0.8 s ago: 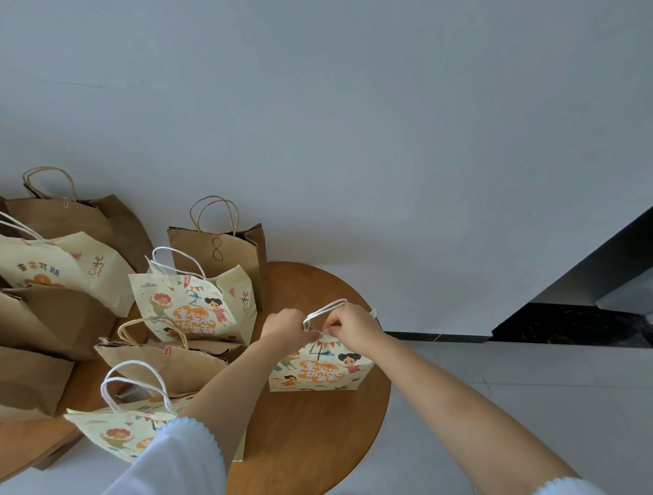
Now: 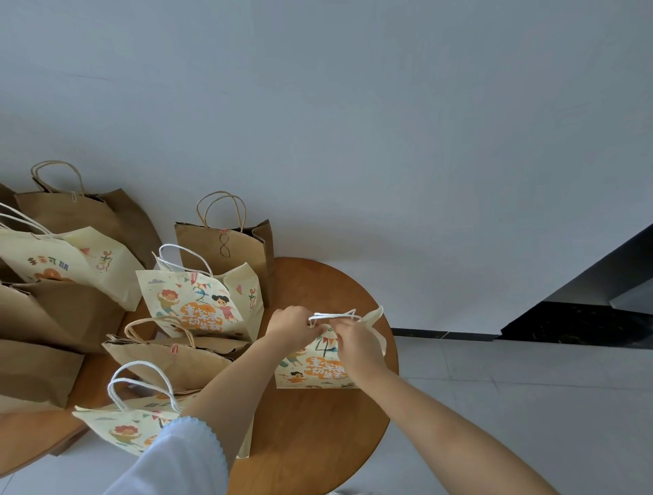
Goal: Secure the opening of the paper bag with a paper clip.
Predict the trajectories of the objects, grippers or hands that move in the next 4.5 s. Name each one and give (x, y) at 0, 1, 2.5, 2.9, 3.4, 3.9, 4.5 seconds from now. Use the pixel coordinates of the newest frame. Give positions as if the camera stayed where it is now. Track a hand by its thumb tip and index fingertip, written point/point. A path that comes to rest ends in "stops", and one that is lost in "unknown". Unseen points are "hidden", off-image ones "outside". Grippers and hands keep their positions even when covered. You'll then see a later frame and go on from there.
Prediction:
cream cartoon paper bag marked 4: (326, 357) (324, 356) (337, 370) (337, 370) (335, 358) (334, 290) (330, 249)
left hand: (325, 321)/(310, 333) (323, 321)/(310, 334) (312, 354)/(294, 303) (305, 352)/(292, 310) (301, 326)/(301, 319) (300, 256)/(303, 255) (291, 233)/(300, 234)
right hand: (335, 330)/(324, 314) (327, 359)/(327, 343) (367, 369)/(373, 302) (368, 359)/(364, 312) (373, 327)/(384, 334) (374, 258)/(380, 267) (369, 234)/(367, 240)

